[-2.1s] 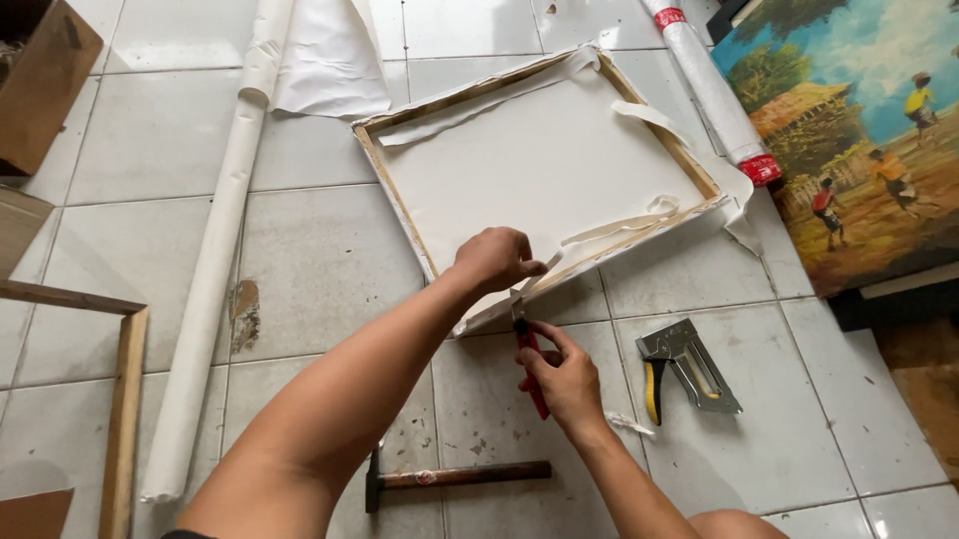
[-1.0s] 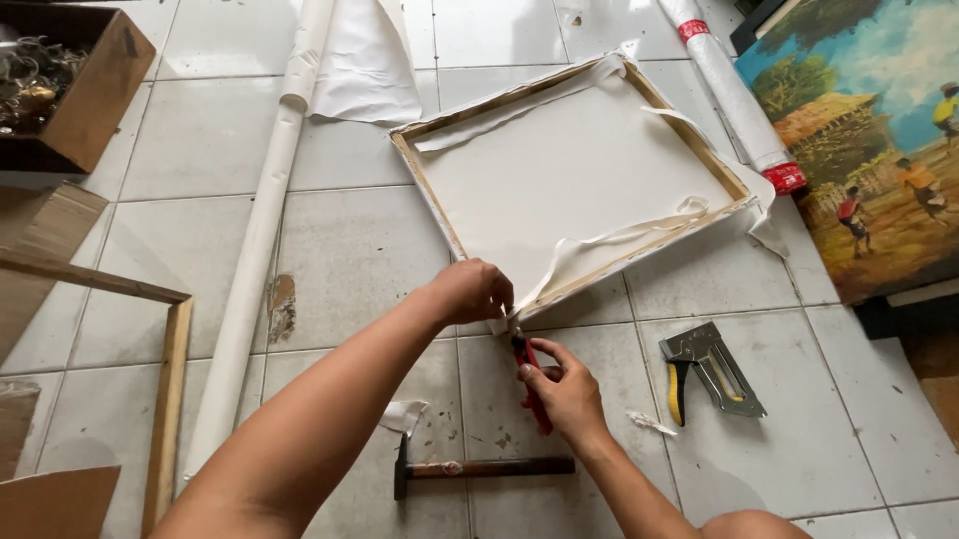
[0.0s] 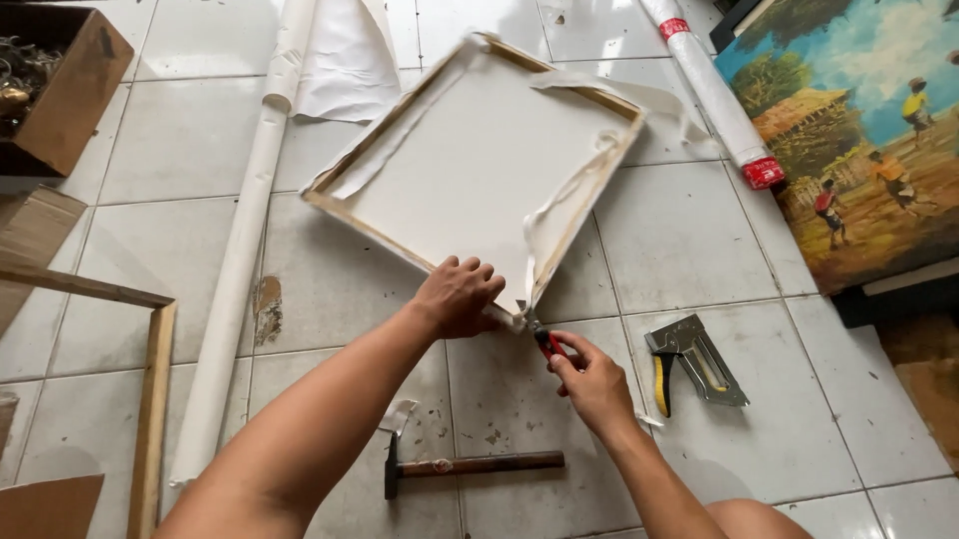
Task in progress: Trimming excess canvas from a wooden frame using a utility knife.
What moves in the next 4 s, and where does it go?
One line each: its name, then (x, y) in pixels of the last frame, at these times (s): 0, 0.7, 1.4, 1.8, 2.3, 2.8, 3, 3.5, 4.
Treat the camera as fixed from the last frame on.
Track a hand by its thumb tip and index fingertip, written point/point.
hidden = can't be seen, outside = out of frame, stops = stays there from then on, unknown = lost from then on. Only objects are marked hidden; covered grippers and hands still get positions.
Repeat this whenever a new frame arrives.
wooden frame with white canvas: (479, 177) (452, 167) (454, 168) (455, 166) (452, 164) (452, 164) (452, 163) (452, 160) (454, 170)
red utility knife: (550, 346) (579, 335) (578, 341) (566, 354) (550, 360) (550, 358) (550, 358) (540, 361) (574, 351)
left hand: (497, 325)/(486, 298) (547, 320)/(543, 305) (542, 307)/(546, 302) (543, 306)/(545, 305) (543, 306)/(542, 306) (542, 307)/(543, 305) (543, 307)/(542, 306) (545, 301)/(542, 300) (523, 301)/(530, 300)
right hand: (554, 359)/(551, 336) (587, 349)/(582, 325) (586, 355)/(584, 336) (563, 352)/(563, 334) (549, 352)/(552, 343) (550, 347)/(552, 337) (548, 358)/(550, 347) (541, 356)/(538, 346) (570, 326)/(567, 336)

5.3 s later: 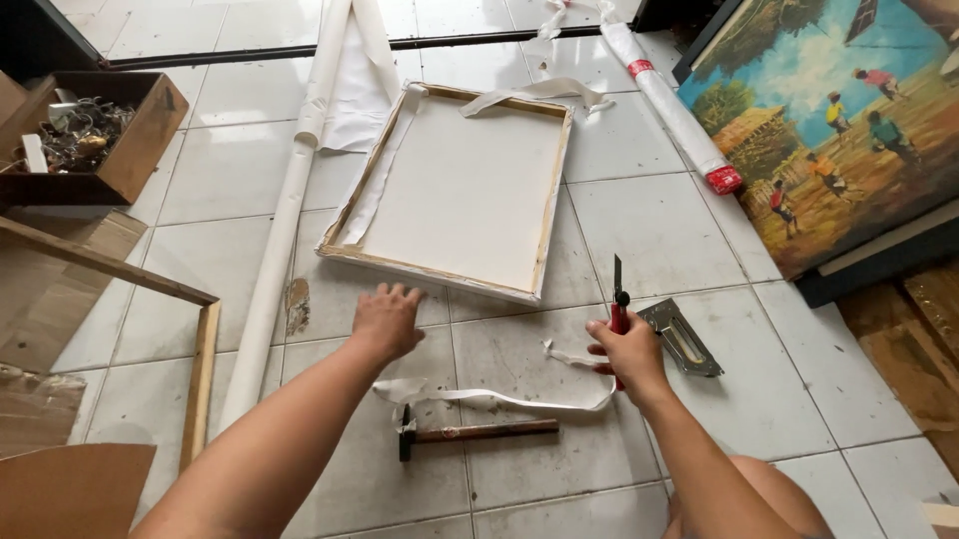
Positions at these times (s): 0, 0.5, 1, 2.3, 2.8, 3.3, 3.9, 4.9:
wooden frame with white canvas: (456, 189) (463, 185) (470, 209) (471, 213) (471, 213) (470, 211) (494, 213) (501, 208)
red utility knife: (619, 317) (575, 335) (572, 334) (584, 329) (588, 331) (590, 338) (558, 345) (541, 348)
wide white canvas strip: (381, 168) (381, 168) (381, 168) (553, 491) (590, 481) stops
left hand: (422, 336)/(418, 300) (419, 272)/(396, 258) (538, 271)/(523, 285) (532, 483)/(524, 472) (444, 325)/(421, 315) (431, 312)/(439, 269) (519, 310)/(514, 298) (521, 295)/(526, 287)
right hand: (585, 327)/(599, 333) (547, 319)/(556, 325) (551, 308)/(555, 313) (555, 332)/(567, 336) (567, 349)/(592, 325) (584, 351)/(613, 319) (559, 327)/(551, 335) (544, 330)/(534, 341)

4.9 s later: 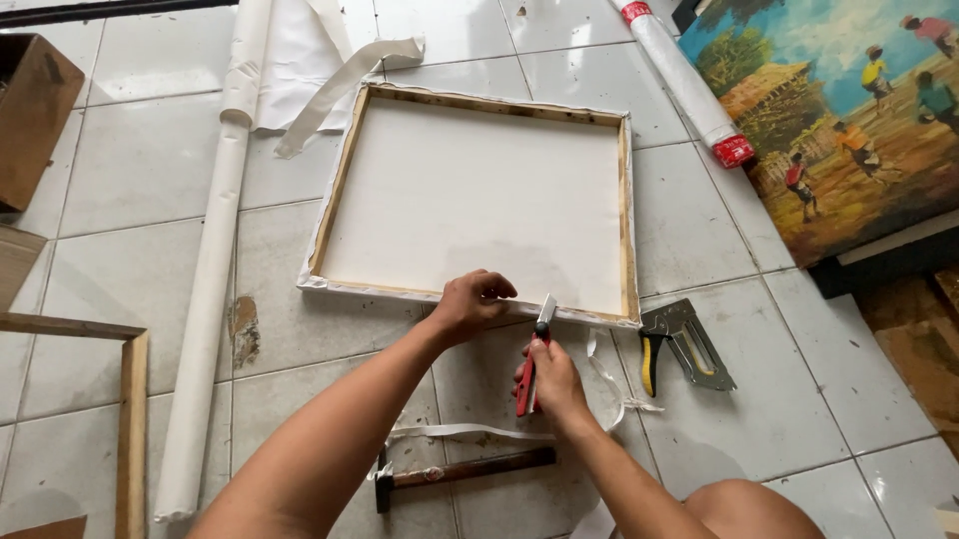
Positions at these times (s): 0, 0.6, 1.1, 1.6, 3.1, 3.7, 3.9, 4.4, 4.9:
wooden frame with white canvas: (479, 202) (479, 201) (478, 200) (476, 200) (477, 204) (476, 196) (476, 196) (492, 209) (505, 209)
red utility knife: (532, 362) (558, 364) (560, 359) (551, 369) (441, 406) (508, 370) (503, 377) (535, 412) (535, 412)
left hand: (508, 303)/(513, 292) (535, 314)/(544, 308) (553, 308)/(556, 306) (556, 309)/(557, 306) (559, 313)/(553, 317) (432, 345)/(431, 356) (397, 363)/(401, 364) (389, 369)/(375, 350) (329, 292)/(353, 307)
right hand: (535, 343)/(524, 354) (560, 343)/(549, 353) (561, 337)/(550, 347) (552, 340)/(542, 354) (465, 336)/(453, 357) (507, 393)/(518, 385) (498, 397)/(515, 394) (550, 305)/(534, 297) (625, 265)/(600, 262)

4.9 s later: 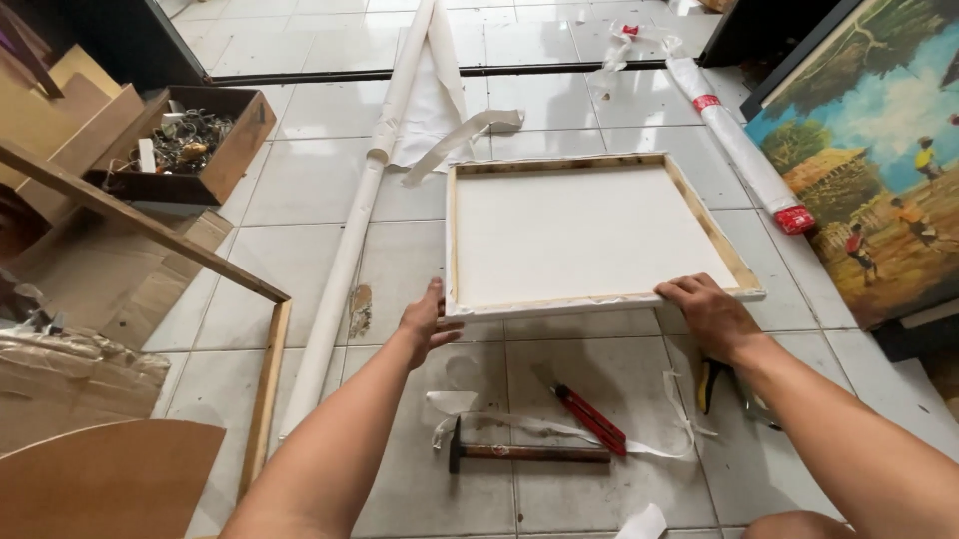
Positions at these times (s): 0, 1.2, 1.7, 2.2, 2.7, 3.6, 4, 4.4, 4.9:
wooden frame with white canvas: (581, 235) (601, 244) stops
red utility knife: (589, 418) (600, 394) (580, 396) (570, 400) (562, 400) (594, 395) (583, 401) (558, 406) (556, 396)
left hand: (436, 279)/(446, 301) (551, 375)/(553, 371) (554, 366)/(556, 366) (555, 369)/(555, 366) (557, 361)/(556, 371) (554, 375)/(556, 369) (547, 366)/(545, 375) (535, 375)/(539, 376) (533, 372)/(534, 374)
right hand: (681, 296)/(659, 292) (592, 411)/(595, 400) (581, 421)/(581, 385) (568, 429)/(572, 390) (565, 423)/(567, 379) (602, 419)/(590, 412) (588, 425)/(579, 409) (564, 422)/(559, 420) (564, 414)/(561, 412)

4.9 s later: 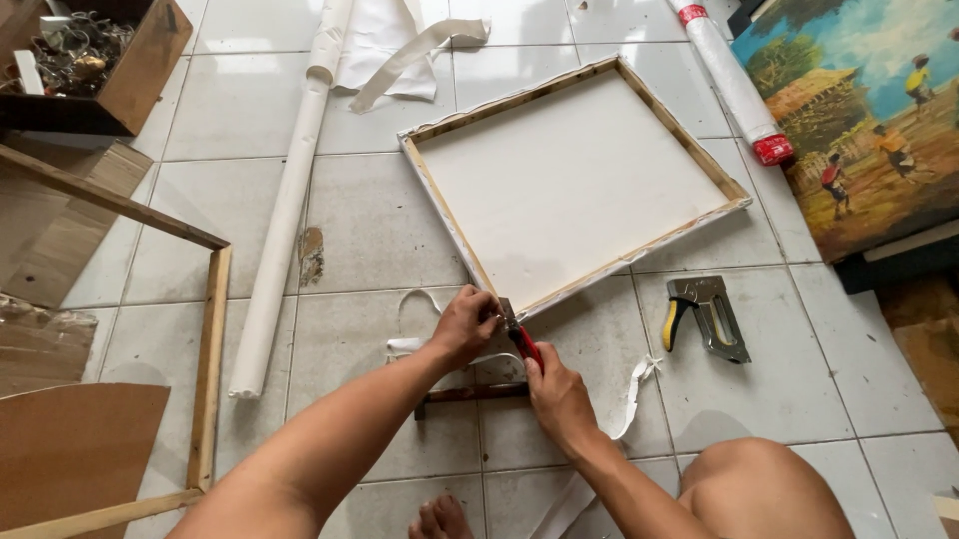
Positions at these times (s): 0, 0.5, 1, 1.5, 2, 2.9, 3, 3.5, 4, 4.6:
red utility knife: (523, 341) (525, 346) (545, 335) (543, 339) (556, 335) (526, 338) (526, 337) (526, 339) (530, 339) (545, 344)
left hand: (500, 317)/(501, 319) (498, 314)/(496, 315) (469, 322)/(468, 310) (495, 336)/(470, 340) (482, 346)/(504, 312) (476, 347)/(503, 318) (477, 348)/(502, 319) (478, 356)/(504, 319) (473, 374)/(500, 317) (482, 378)/(501, 318)
right hand: (531, 359)/(528, 357) (535, 371)/(537, 367) (547, 356)/(539, 365) (548, 353)/(549, 368) (554, 352)/(554, 339) (522, 341)/(540, 363) (523, 341)/(541, 361) (521, 340)/(538, 361) (526, 341)/(547, 365) (540, 346)/(561, 371)

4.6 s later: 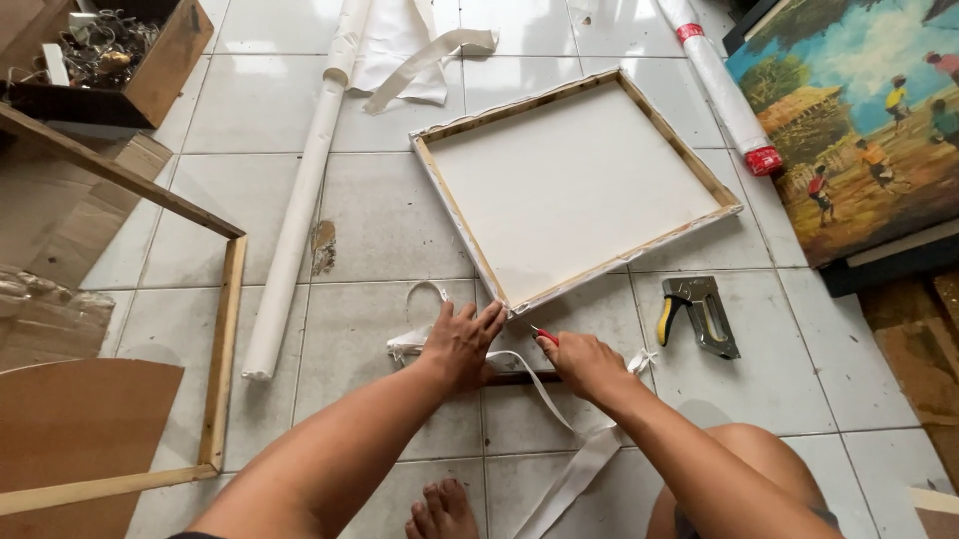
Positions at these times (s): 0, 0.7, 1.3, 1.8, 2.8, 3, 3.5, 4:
red utility knife: (545, 335) (541, 307) (546, 308) (546, 308) (557, 312) (562, 309) (577, 315) (589, 380)
metal staple gun with yellow handle: (697, 314) (697, 314) (697, 314) (697, 314) (697, 314) (697, 314) (697, 314) (687, 296)
left hand: (484, 368)/(503, 311) (506, 306)/(505, 303) (499, 310)/(503, 307) (506, 304)/(510, 308) (514, 301)/(498, 260) (499, 340)/(521, 306) (499, 337)/(520, 310) (485, 347)/(512, 316)
right hand: (541, 336)/(559, 361) (544, 315)/(539, 349) (550, 313)/(546, 344) (550, 314)/(547, 345) (560, 317)/(552, 338) (562, 314)/(557, 334) (567, 325)/(574, 343) (654, 303)/(694, 283)

